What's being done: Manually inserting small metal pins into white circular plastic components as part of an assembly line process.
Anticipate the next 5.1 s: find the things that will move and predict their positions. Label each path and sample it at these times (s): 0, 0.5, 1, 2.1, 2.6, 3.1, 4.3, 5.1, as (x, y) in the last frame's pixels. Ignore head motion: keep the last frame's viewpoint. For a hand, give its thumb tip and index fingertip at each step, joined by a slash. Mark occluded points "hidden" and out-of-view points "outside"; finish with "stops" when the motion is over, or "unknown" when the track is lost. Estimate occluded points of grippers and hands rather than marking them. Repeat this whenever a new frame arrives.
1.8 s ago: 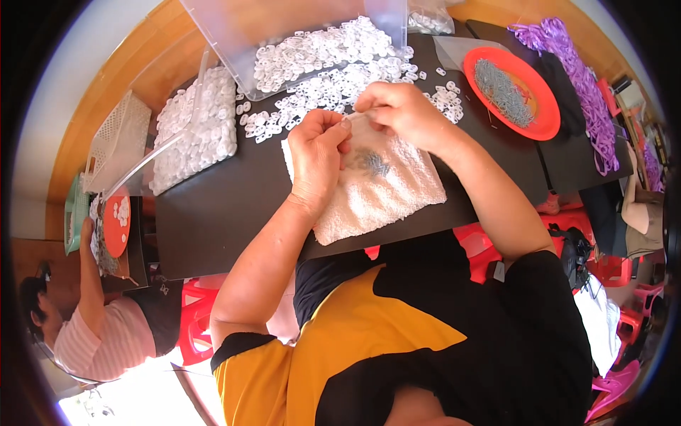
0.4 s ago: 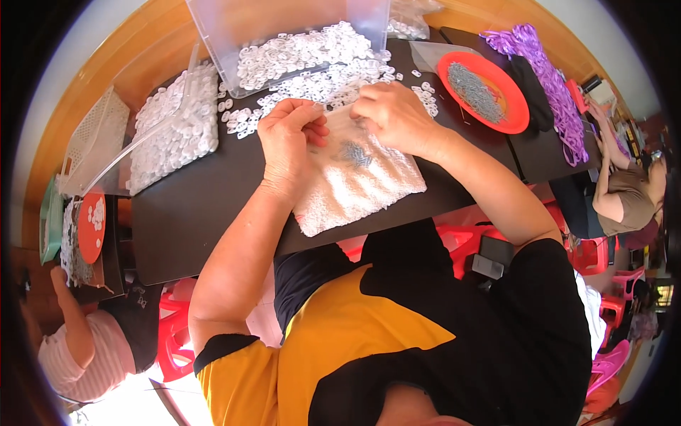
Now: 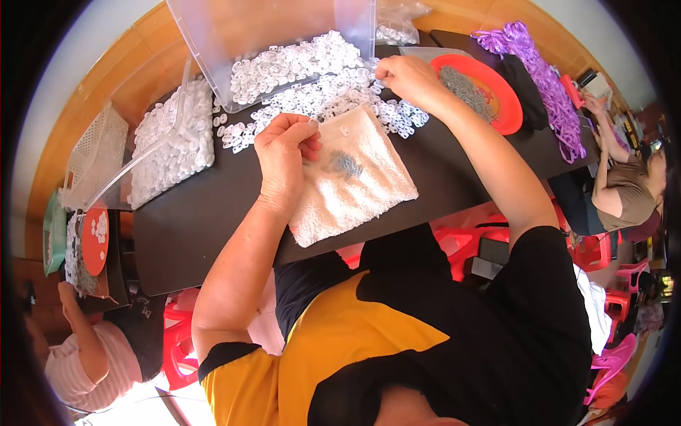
white plastic component: hidden hidden (366, 130) (329, 106) (325, 118) (326, 111) (321, 117) (328, 118)
left hand: (311, 126)/(312, 126) (315, 126)/(315, 129) (316, 126)/(316, 128) (315, 122)/(314, 123) (317, 128)/(316, 129) (315, 128)/(315, 128) (317, 129)/(317, 129) (327, 132)/(317, 118)
right hand: (388, 81)/(379, 79) (356, 96)/(356, 91) (376, 120)/(367, 117) (333, 109)/(328, 104) (330, 120)/(327, 116) (332, 117)/(330, 112) (330, 121)/(325, 116) (336, 118)/(332, 109)

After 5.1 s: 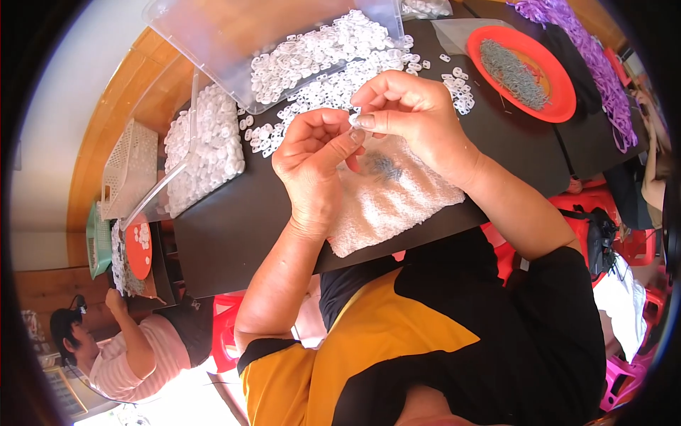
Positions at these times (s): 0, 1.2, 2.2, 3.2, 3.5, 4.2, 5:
white plastic component: (355, 124) (361, 130) (361, 136) (360, 135) (325, 127) (223, 167) hidden
white plastic component: (355, 117) (360, 120) (359, 127) (358, 131) (323, 125) (222, 166) hidden
white plastic component: hidden hidden hidden hidden hidden (380, 125) (379, 97)
left hand: (357, 132)/(344, 117) (368, 138)/(351, 113) (374, 146)/(359, 122) (372, 145)/(357, 127) (335, 133)/(316, 121) (250, 129)/(238, 135) (373, 119)/(372, 113)
right hand: (365, 117)/(358, 106) (369, 110)/(358, 100) (366, 118)/(372, 135) (367, 121)/(368, 140) (362, 118)/(363, 130) (386, 112)/(382, 111) (393, 88)/(385, 84)

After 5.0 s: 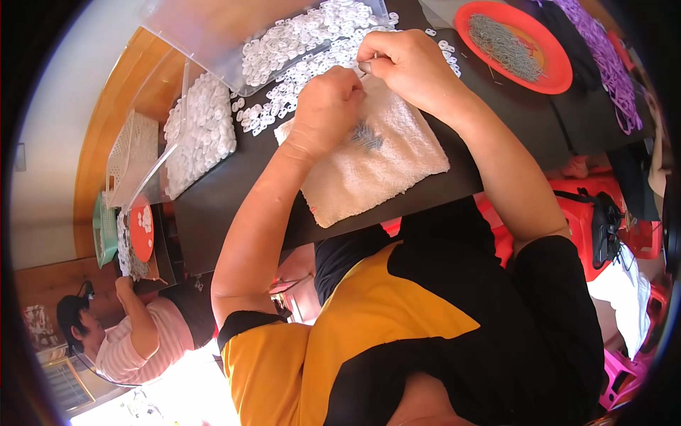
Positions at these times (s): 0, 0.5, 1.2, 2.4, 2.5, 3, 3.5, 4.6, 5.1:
white plastic component: (362, 70) (341, 81) (347, 94) (347, 99) (348, 99) (337, 96) stops
small metal pin: hidden hidden hidden (399, 131) (408, 117) (342, 91) (341, 93) stops
left hand: (359, 94)/(358, 88) (331, 88)/(333, 86) (346, 96)/(344, 92) (346, 102)/(349, 98) (347, 102)/(350, 98) (337, 98)/(338, 95) (334, 100)/(334, 97) (333, 102)/(332, 101) (333, 103)/(332, 103)
right hand: (375, 61)/(367, 58) (350, 78)/(358, 91) (354, 91)/(354, 96) (414, 127)/(413, 126) (418, 115)/(414, 112) (357, 88)/(348, 84) (356, 93)/(350, 88) (355, 104)/(348, 94) (353, 104)/(349, 94)

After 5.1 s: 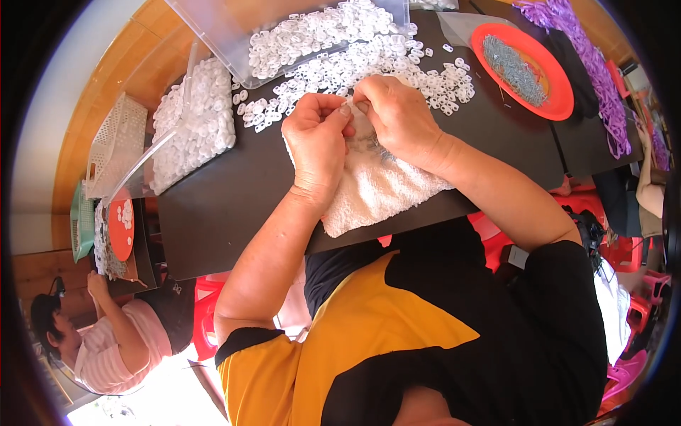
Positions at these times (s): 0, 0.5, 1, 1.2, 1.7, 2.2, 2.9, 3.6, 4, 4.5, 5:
white plastic component: (349, 101) (349, 103) (351, 104) (345, 98) (351, 102) (354, 107) (356, 117) (354, 107) (353, 105) (366, 114) (365, 111)
left hand: (346, 107)/(345, 107) (348, 107)/(347, 107) (350, 110)/(348, 107) (345, 103)/(341, 97) (351, 108)/(348, 111) (353, 114)/(350, 117) (353, 122)/(347, 120) (355, 113)/(353, 115) (350, 110)/(351, 115) (362, 121)/(360, 124) (363, 119)/(363, 121)
right hand: (367, 110)/(363, 100) (370, 104)/(362, 100) (371, 104)/(363, 99) (373, 98)/(366, 93) (374, 105)/(367, 99) (376, 114)/(372, 106) (371, 128)/(373, 113) (390, 98)/(381, 93) (458, 104)/(463, 83) (413, 115)/(408, 105) (405, 65)/(400, 62)

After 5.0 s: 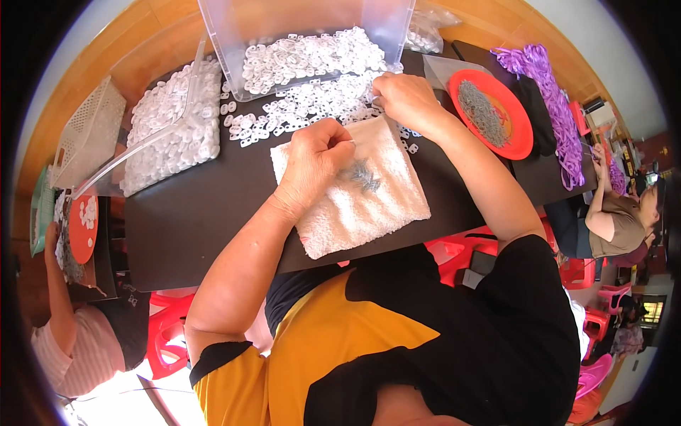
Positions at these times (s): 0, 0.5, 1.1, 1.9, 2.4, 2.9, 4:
white plastic component: (349, 140) (349, 137) (343, 127) (338, 126) (337, 124) (340, 121) (340, 143)
white plastic component: hidden (376, 132) (362, 118) (346, 121) (342, 120) (352, 117) hidden
left hand: (347, 147)/(345, 149) (345, 142)/(345, 144) (340, 131)/(341, 135) (335, 130)/(335, 132) (334, 126)/(334, 128) (338, 129)/(333, 119) (335, 143)/(337, 138)
right hand: (387, 101)/(382, 98) (384, 127)/(381, 124) (369, 123)/(364, 121) (350, 124)/(346, 121) (348, 124)/(344, 122) (360, 116)/(353, 114) (473, 105)/(472, 103)

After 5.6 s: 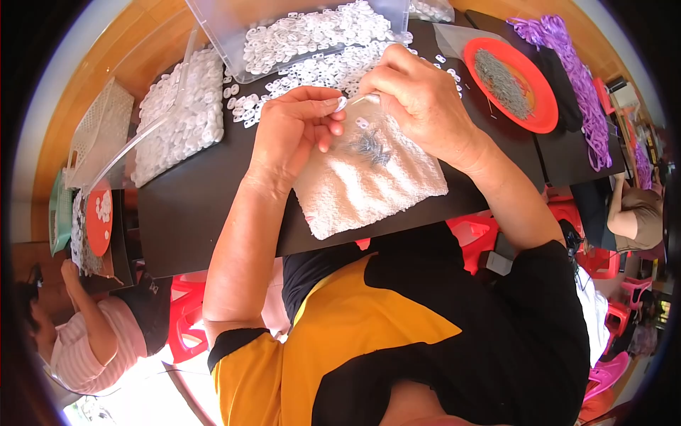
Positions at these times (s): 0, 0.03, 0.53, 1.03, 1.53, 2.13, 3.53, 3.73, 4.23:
right hand: (383, 95)/(378, 94) (379, 96)/(373, 95) (379, 92)/(370, 93) (377, 96)/(370, 96) (374, 99)/(367, 100) (378, 96)/(368, 94) (383, 98)/(381, 96) (381, 99)/(381, 97) (370, 111)/(374, 105)

